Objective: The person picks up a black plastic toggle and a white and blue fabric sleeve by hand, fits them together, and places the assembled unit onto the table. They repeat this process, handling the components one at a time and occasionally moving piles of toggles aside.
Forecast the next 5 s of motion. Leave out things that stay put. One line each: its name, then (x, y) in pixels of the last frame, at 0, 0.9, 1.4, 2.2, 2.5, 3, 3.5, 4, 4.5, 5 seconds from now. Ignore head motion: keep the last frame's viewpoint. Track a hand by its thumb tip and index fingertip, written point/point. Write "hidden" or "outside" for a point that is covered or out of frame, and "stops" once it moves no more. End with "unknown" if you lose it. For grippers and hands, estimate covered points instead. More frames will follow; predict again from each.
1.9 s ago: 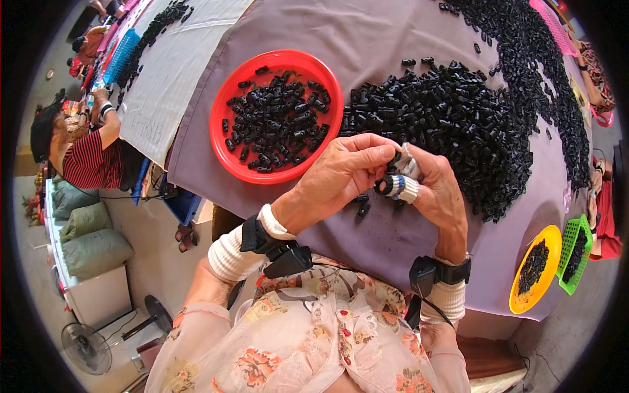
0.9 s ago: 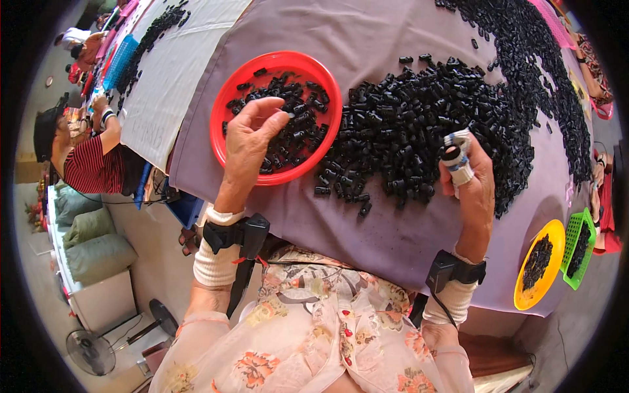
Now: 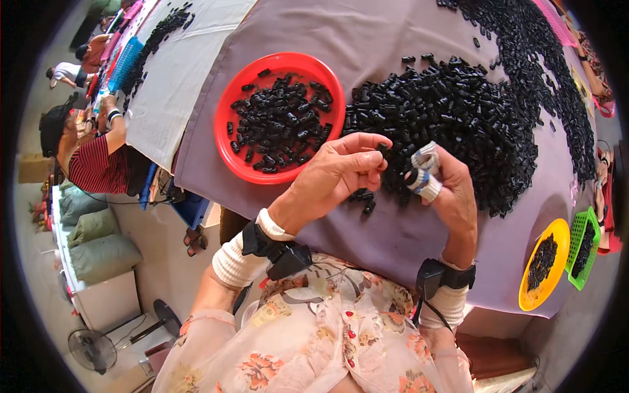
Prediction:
black plastic toggle: (383, 152) (395, 163) (395, 164) (393, 164) (394, 166) (396, 165) (408, 167) stops
left hand: (374, 154)/(385, 143) (380, 154)/(394, 149) (382, 157)/(385, 158) (382, 155)/(389, 159) (383, 155)/(393, 159) (385, 156)/(396, 158) (395, 158)/(402, 158) (400, 164)/(404, 162) stops
right hand: (408, 179)/(414, 168) (391, 185)/(407, 170) (403, 167)/(407, 161) (391, 190)/(408, 172) (386, 190)/(403, 175) (386, 193)/(404, 181) (395, 183)/(412, 148) (399, 188)/(414, 152) stops

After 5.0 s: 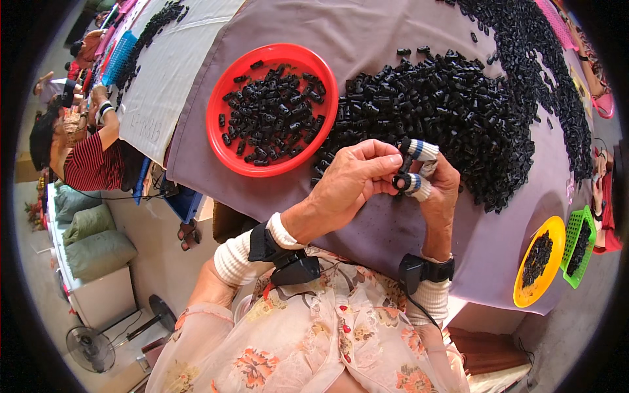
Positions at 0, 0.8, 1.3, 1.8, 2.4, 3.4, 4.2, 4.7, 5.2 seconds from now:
black plastic toggle: (405, 164) (403, 161) (403, 159) (403, 163) (396, 155) (396, 154) (395, 156) (393, 154) hidden
left hand: (395, 156)/(399, 155) (393, 157)/(396, 151) (392, 156)/(393, 150) (390, 157)/(406, 150) (385, 146)/(399, 140) (385, 147)/(399, 140) (384, 146)/(398, 141) (382, 144)/(396, 139) (346, 140)/(348, 131)
right hand: (394, 179)/(408, 149) (395, 174)/(405, 145) (395, 175)/(404, 144) (396, 171)/(408, 142) (387, 182)/(405, 167) (382, 181)/(401, 169) (382, 180)/(399, 171) (382, 178)/(401, 171) (452, 154)/(449, 141)

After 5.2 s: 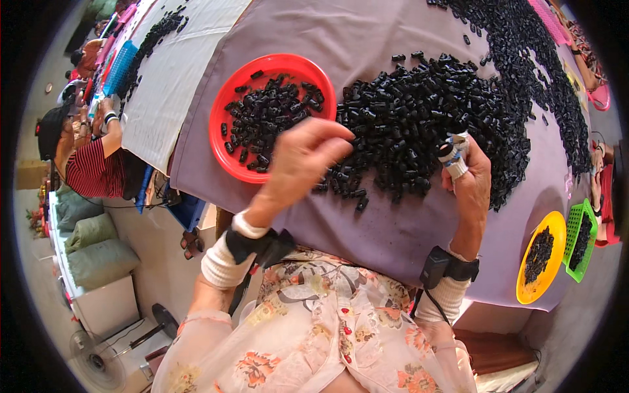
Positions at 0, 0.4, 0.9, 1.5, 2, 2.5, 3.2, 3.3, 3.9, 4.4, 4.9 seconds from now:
black plastic toggle: hidden hidden (374, 149) (381, 158) (386, 161) (387, 163) (388, 156) stops
left hand: (343, 145)/(344, 137) (405, 189)/(403, 177) (362, 139)/(376, 134) (371, 146)/(384, 143) (376, 149)/(388, 146) (377, 147)/(393, 146) (375, 142)/(392, 141) stops
right hand: (446, 154)/(442, 142) (433, 161)/(435, 153) (378, 182)/(397, 165) (374, 180)/(390, 166) (377, 182)/(391, 171) (378, 178)/(394, 167) (377, 177)/(395, 163) (378, 177)/(396, 163) (375, 174)/(392, 167) (377, 177)/(400, 164) (377, 176)/(394, 165)

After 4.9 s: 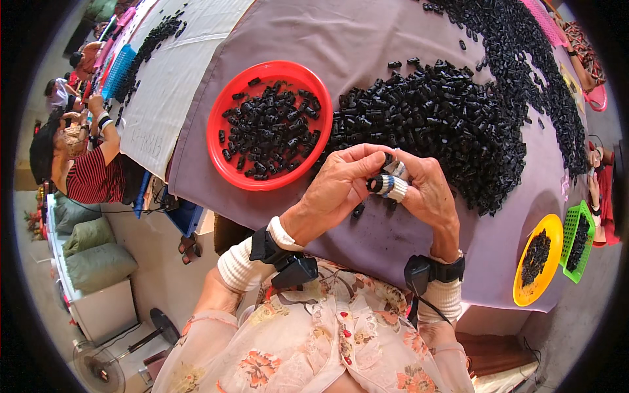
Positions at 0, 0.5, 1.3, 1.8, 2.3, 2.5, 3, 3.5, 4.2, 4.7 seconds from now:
black plastic toggle: (386, 163) (386, 162) (384, 162) (384, 165) (375, 157) (353, 143) (261, 122) (279, 127) (366, 166) (384, 173)
left hand: (374, 150)/(391, 151) (381, 157)/(391, 149) (373, 150)/(389, 148) (373, 152)/(388, 150) (362, 146)/(376, 144) (340, 135)/(356, 125) (248, 115)/(261, 110) (262, 118)/(275, 117) (352, 159)/(368, 150) (371, 165)/(378, 159)
right hand: (375, 184)/(391, 172) (380, 178)/(402, 164) (379, 179)/(397, 167) (379, 184)/(397, 170) (382, 183)/(395, 171) (399, 170)/(410, 164) (421, 166)/(426, 163) (417, 170)/(422, 169) (383, 182)/(398, 158) (377, 190)/(394, 160)

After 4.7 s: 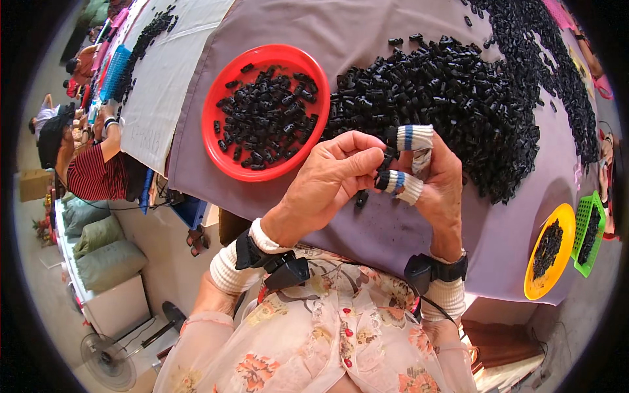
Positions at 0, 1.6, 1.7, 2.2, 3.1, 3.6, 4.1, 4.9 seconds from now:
black plastic toggle: (386, 159) (397, 172) (396, 172) (394, 164) hidden hidden hidden hidden
black plastic toggle: hidden hidden hidden hidden hidden (399, 138) (396, 161) (387, 163)
left hand: (372, 150)/(380, 144) (392, 159)/(392, 151) (393, 160)/(392, 151) (391, 165)/(394, 149) (377, 135)/(376, 126) (392, 144)/(390, 136) (386, 169)/(388, 150) (381, 142)/(379, 159)
right hand: (379, 179)/(398, 144) (398, 182)/(408, 155) (398, 182)/(408, 155) (397, 181)/(405, 156) (466, 144)/(464, 145) (439, 159)/(441, 145) (413, 168)/(412, 147) (402, 178)/(404, 153)

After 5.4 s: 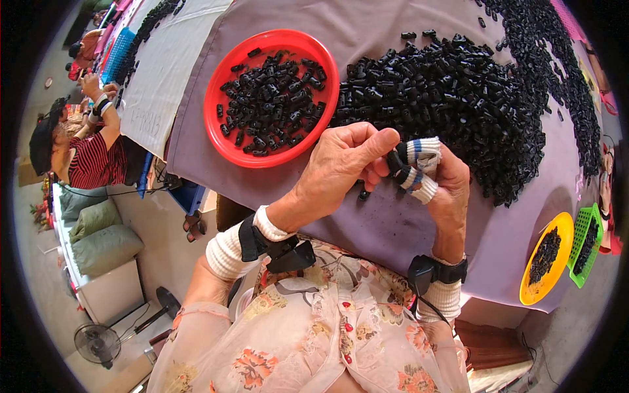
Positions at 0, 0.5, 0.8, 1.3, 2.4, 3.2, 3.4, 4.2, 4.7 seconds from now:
black plastic toggle: (393, 157) (400, 160) (398, 159) (397, 155) (387, 144) (399, 153) (401, 155) (395, 166) (394, 169)
left hand: (389, 134)/(382, 155) (386, 142)/(398, 148) (387, 149)/(399, 146) (388, 155)/(400, 136) (378, 140)/(397, 130) (384, 139)/(399, 131) (387, 141)/(400, 139) (389, 151)/(397, 157) (393, 157)/(394, 158)
right hand: (400, 177)/(407, 154) (400, 176)/(410, 153) (400, 176)/(414, 152) (394, 172)/(417, 145) (402, 166)/(414, 143) (388, 177)/(407, 132) stops

